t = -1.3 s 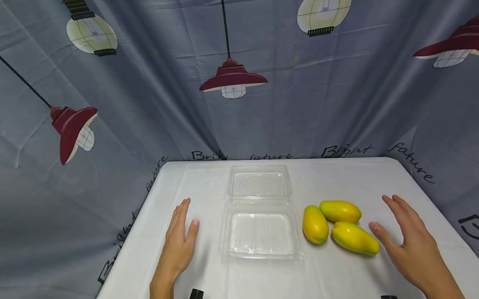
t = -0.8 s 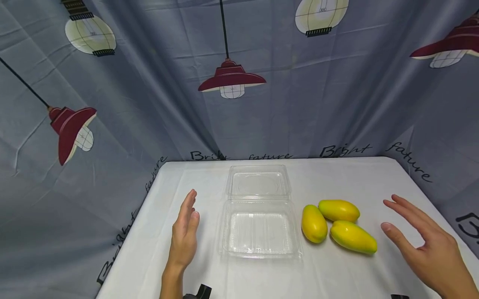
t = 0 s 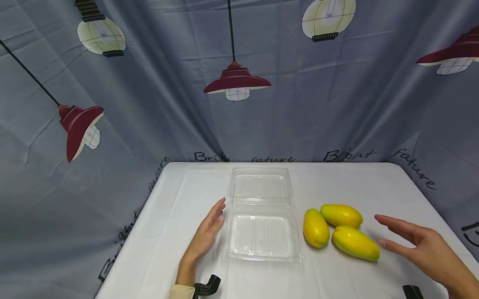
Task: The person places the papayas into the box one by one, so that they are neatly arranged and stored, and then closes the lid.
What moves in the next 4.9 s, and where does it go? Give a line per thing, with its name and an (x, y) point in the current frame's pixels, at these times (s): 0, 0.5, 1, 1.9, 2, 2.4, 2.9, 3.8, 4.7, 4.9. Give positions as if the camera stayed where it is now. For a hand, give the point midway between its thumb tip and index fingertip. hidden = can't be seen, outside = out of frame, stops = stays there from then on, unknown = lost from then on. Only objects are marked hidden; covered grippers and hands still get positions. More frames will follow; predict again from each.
yellow papaya: (356, 243) (356, 243) (356, 242) (360, 241) (359, 240) (352, 232) (332, 221) (291, 219) (257, 235) (252, 238)
right hand: (380, 229) (376, 239) (370, 244) (376, 244) (375, 242) (368, 234) (350, 223) (305, 217) (269, 233) (264, 236)

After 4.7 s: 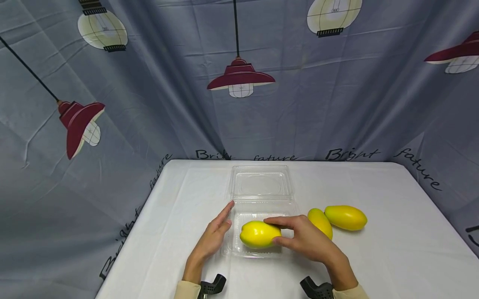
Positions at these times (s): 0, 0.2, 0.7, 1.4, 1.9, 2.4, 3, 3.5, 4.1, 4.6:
yellow papaya: (260, 235) (255, 238) stops
right hand: (272, 233) (267, 236) (259, 238) (263, 236) (282, 228) (310, 223) (360, 220) (369, 215) (362, 216) (363, 216)

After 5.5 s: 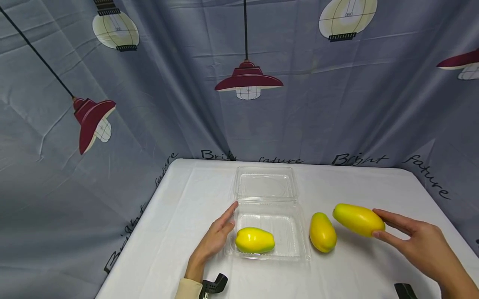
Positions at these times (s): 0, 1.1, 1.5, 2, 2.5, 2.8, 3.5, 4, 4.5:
yellow papaya: (358, 220) (296, 211) (275, 212) (261, 214) (256, 218) stops
right hand: (377, 223) (314, 210) (291, 211) (275, 214) (269, 217) (266, 218) (267, 217) (271, 218) (290, 219)

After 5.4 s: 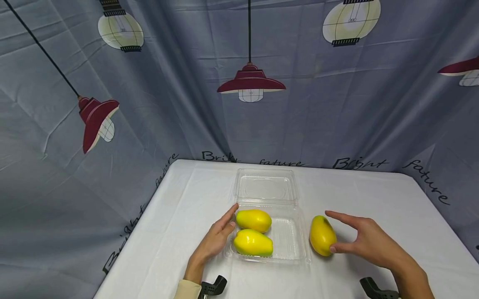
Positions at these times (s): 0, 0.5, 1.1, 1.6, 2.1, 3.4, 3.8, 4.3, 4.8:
yellow papaya: (323, 236) (322, 236) (322, 235) (327, 232) (318, 229) (284, 235) (281, 236) (283, 234) (287, 235)
left hand: (240, 214) (240, 214) (241, 214) (241, 215) (240, 215) (240, 215) (240, 214) (240, 213) (231, 197)
right hand: (331, 232) (329, 234) (328, 234) (333, 230) (324, 226) (287, 232) (285, 235) (283, 231) (302, 200)

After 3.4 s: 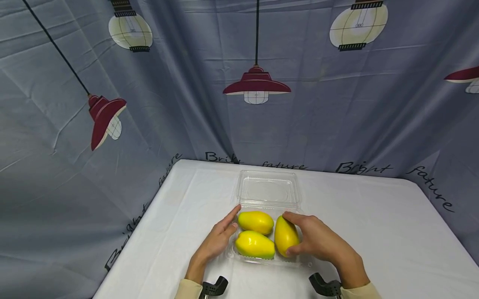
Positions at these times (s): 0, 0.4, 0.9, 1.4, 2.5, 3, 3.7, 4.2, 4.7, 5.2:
clear plastic clamshell box: (269, 223) (269, 223) (269, 223) (269, 223) (269, 220) (270, 218) (271, 226) (270, 232) stops
left hand: (243, 216) (243, 216) (242, 214) (233, 198) (244, 195) (242, 199) (243, 203) (234, 206) (233, 228) (233, 238)
right hand: (289, 235) (287, 238) (285, 234) (305, 203) (304, 204) (305, 208) (322, 199) (318, 220) (316, 234) (313, 249)

